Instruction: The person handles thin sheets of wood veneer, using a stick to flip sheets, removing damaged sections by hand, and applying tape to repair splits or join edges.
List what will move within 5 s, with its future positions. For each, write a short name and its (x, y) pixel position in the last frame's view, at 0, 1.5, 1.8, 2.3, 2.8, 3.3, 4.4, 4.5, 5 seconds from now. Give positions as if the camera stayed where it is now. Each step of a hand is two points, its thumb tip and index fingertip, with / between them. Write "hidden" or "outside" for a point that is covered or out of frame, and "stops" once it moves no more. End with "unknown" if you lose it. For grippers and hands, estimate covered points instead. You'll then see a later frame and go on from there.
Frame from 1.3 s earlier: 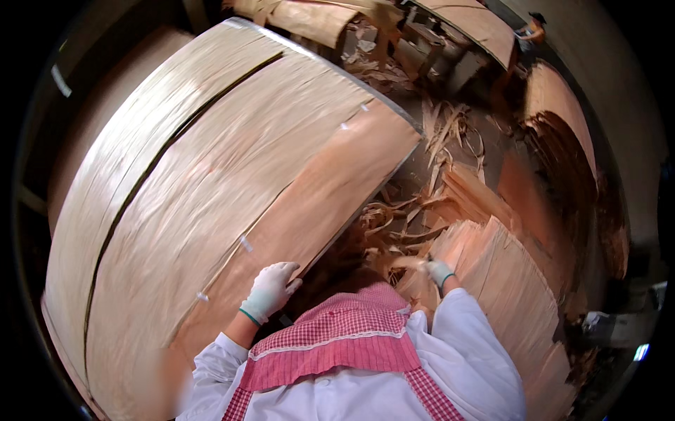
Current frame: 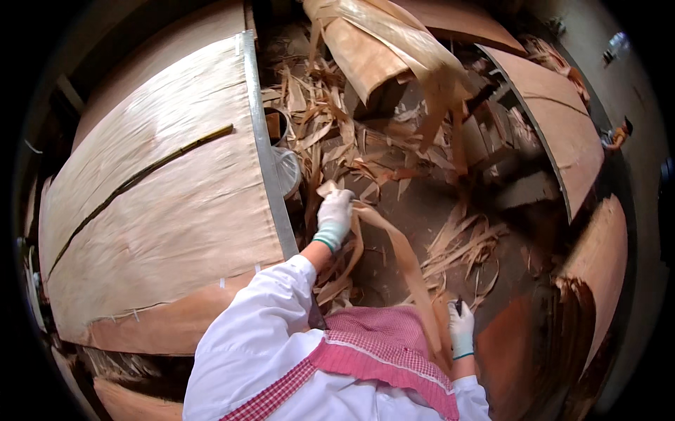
long thin bamboo stick: (124, 187) (118, 205) (116, 221) (148, 228) (158, 232) (158, 232) hidden hidden hidden
large taped veneer sheet: (158, 200) (158, 200) (158, 200) (158, 200) (153, 232) (139, 196) (149, 148) (156, 148) (152, 98)
flat dark knife: (459, 306) (355, 91) (297, 87) (256, 90) (272, 129) (186, 179) (213, 119) (217, 106) (217, 5)
left hand: (351, 205)/(351, 198) (222, 146)/(198, 160) (207, 177)/(207, 180) (273, 189)/(281, 199) (299, 335)/(301, 326) (222, 173)/(217, 178) (260, 112)/(265, 118) (264, 96)/(266, 105) (262, 16)/(258, 22)
right hand: (450, 304)/(450, 304) (351, 94)/(359, 99) (299, 90)/(303, 94) (260, 93)/(269, 91) (278, 131)/(278, 125) (182, 195)/(182, 203) (215, 117)/(210, 130) (215, 107)/(217, 110) (216, 7)/(219, 10)

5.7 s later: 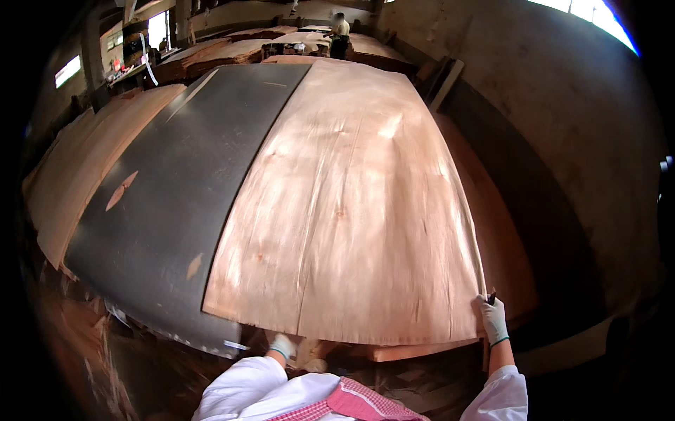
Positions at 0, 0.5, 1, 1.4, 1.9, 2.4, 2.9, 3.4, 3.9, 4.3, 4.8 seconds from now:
large taped veneer sheet: (343, 195) (426, 226) (454, 230) (461, 239) (454, 245) (441, 268) (433, 292) (446, 299) (454, 299) (451, 269) (456, 261)
flat dark knife: (491, 299) (536, 279) (545, 284) (545, 301) (537, 288) (529, 291) (517, 306) (512, 303) (515, 319) (521, 332) (536, 330)
left hand: (292, 321)/(300, 323) (331, 314)/(327, 310) (381, 311)/(376, 310) (401, 333)/(394, 329) (406, 324)/(398, 323) (405, 333)/(402, 334) (389, 350)/(389, 351) (397, 344)/(393, 346) (432, 343)/(427, 343) (455, 345)/(451, 336) (456, 345)/(448, 335)
right hand: (479, 297)/(477, 303) (528, 281)/(527, 284) (540, 284)/(541, 286) (543, 300)/(543, 299) (534, 288)/(536, 286) (526, 290)/(529, 288) (513, 305)/(515, 303) (511, 305)/(514, 304) (512, 318)/(519, 314) (518, 331)/(522, 330) (535, 329)/(537, 329)

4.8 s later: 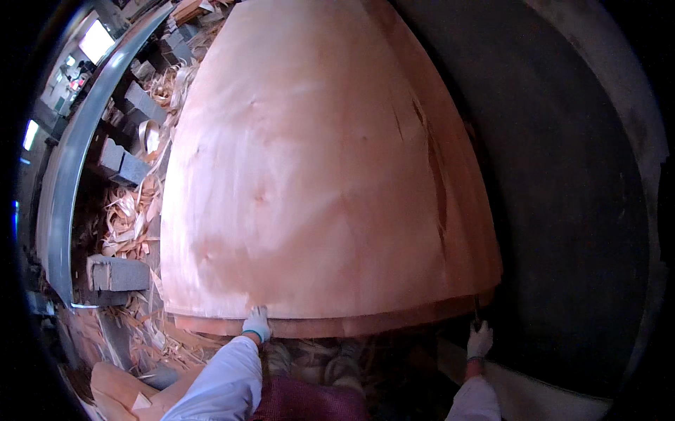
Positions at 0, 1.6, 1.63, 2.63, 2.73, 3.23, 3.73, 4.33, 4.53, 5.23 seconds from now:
long thin bamboo stick: hidden (456, 108) (454, 104) (145, 147) (143, 135) (146, 141) (118, 212) (106, 272) (103, 291) (48, 281)
large taped veneer sheet: (316, 168) (306, 160) (304, 159) (287, 152) stops
flat dark knife: (477, 323) (507, 248) (506, 245) (300, 367) (313, 382) (307, 411) (342, 412) (189, 334) (127, 315) (64, 279)
left hand: (270, 327)/(263, 306) (267, 326)/(260, 306) (266, 327)/(259, 307) (139, 277)/(146, 280) (128, 279)/(133, 280) (132, 249)/(141, 258) (135, 341)/(140, 341) (137, 385)/(140, 386) (125, 390)/(127, 392) (74, 355)/(75, 355)
right hand: (472, 322)/(480, 322) (501, 247)/(516, 248) (501, 244)/(515, 245) (292, 368)/(297, 363) (304, 381)/(315, 377) (293, 410)/(305, 404) (332, 411)/(342, 404) (184, 334)/(191, 339) (120, 314)/(129, 316) (55, 262)/(58, 267)

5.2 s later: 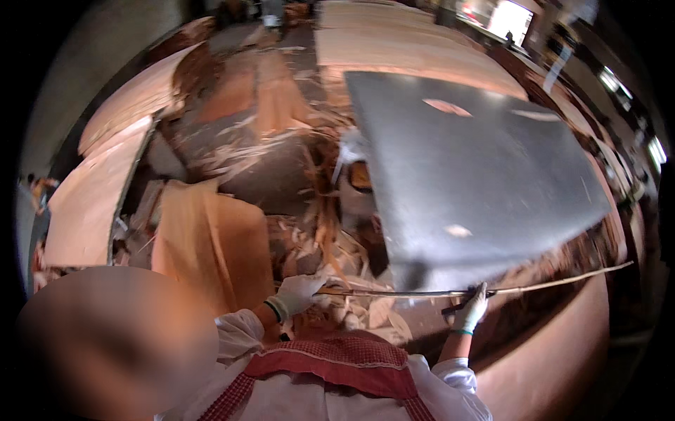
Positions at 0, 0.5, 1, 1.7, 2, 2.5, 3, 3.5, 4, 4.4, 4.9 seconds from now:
long thin bamboo stick: (475, 292) (414, 162) (373, 96) (346, 51) (338, 43) (357, 49) (363, 40) hidden hidden hidden hidden
large split veneer sheet: (422, 53) (422, 53) (422, 53) (422, 53) (422, 53) (422, 53) (357, 25) (365, 30) (353, 30) (349, 28) (352, 19)
flat dark knife: (462, 305) (410, 155) (366, 89) (341, 44) (332, 42) (335, 68) (339, 41) (329, 39) (339, 39) (341, 33) (327, 23)
left hand: (326, 296)/(321, 287) (219, 97)/(222, 89) (224, 11)/outside unknown
right hand: (484, 284)/(477, 288) (419, 139)/(418, 143) (371, 78)/(371, 81) (340, 42)/(342, 44) (330, 40)/(330, 41) (333, 67)/(336, 71) (337, 40)/(339, 41) (332, 39)/(334, 42) (337, 38)/(339, 41) (341, 33)/(341, 35) (327, 25)/(327, 26)

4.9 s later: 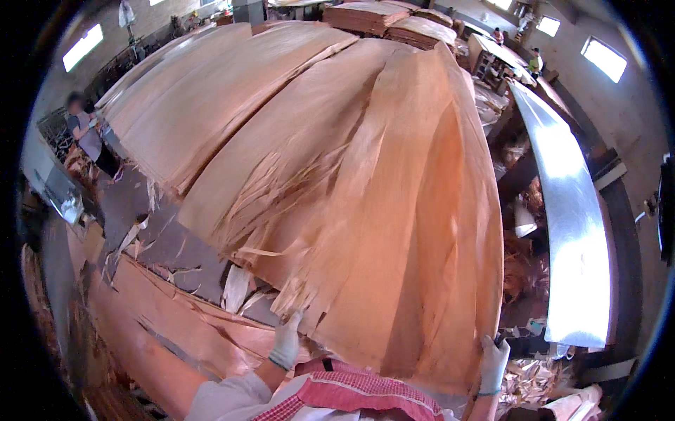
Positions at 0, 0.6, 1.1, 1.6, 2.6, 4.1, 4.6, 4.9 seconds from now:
long thin bamboo stick: hidden hidden hidden hidden (587, 346) (613, 278) (594, 282) (591, 277)
large split veneer sheet: (401, 210) (526, 250) (570, 245) (570, 245) (557, 262) (569, 264) (576, 266) (574, 269)
flat dark knife: (498, 341) (574, 362) (610, 322) (605, 320) (596, 318) (598, 332) (594, 347) (594, 347)
left hand: (301, 314)/(303, 309) (496, 354)/(497, 346) (562, 312)/(561, 307) (566, 314)/(564, 309) (558, 328)/(555, 330) (599, 322)/(598, 326) (580, 335)/(577, 339) (571, 346)/(570, 349)
right hand: (486, 337)/(483, 337) (568, 360)/(566, 361) (606, 321)/(604, 324) (596, 314)/(595, 314) (593, 318)/(595, 318) (597, 333)/(597, 328) (601, 334)/(595, 337) (597, 337)/(594, 338)

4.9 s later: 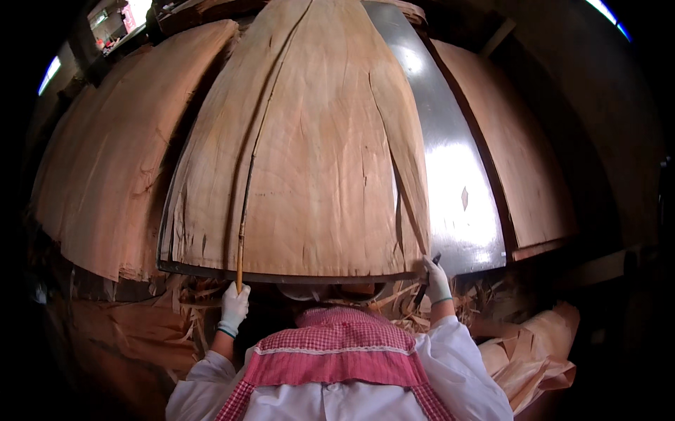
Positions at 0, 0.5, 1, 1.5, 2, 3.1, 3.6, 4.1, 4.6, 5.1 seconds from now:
long thin bamboo stick: (253, 153) (268, 155) (247, 166) (247, 151) stops
large split veneer sheet: (306, 147) (310, 163) (290, 175) (290, 175) (290, 175) (290, 175) (290, 175) (290, 175) (312, 154) (302, 155)
flat dark knife: (427, 279) (432, 266) (374, 294) (327, 295) (370, 316) (397, 297) (386, 293) (371, 286) (432, 254) (441, 232)
strip of white tape: hidden hidden hidden hidden hidden (370, 293) (275, 296) (356, 283) (424, 235) (429, 236)
left hand: (248, 287)/(246, 292) (260, 286)/(262, 292) (248, 272)/(243, 267) (290, 321)/(291, 317) (342, 321)/(344, 315) (341, 282)/(337, 281) (247, 301)/(248, 304) (346, 276)/(343, 270) (395, 210)/(387, 206) (397, 188)/(400, 184)
right hand: (427, 255)/(424, 259) (426, 264)/(431, 261) (378, 296)/(375, 293) (318, 301)/(322, 292) (364, 322)/(362, 316) (383, 288)/(381, 287) (349, 305)/(348, 295) (369, 289)/(365, 284) (422, 245)/(422, 243) (441, 202)/(429, 209)

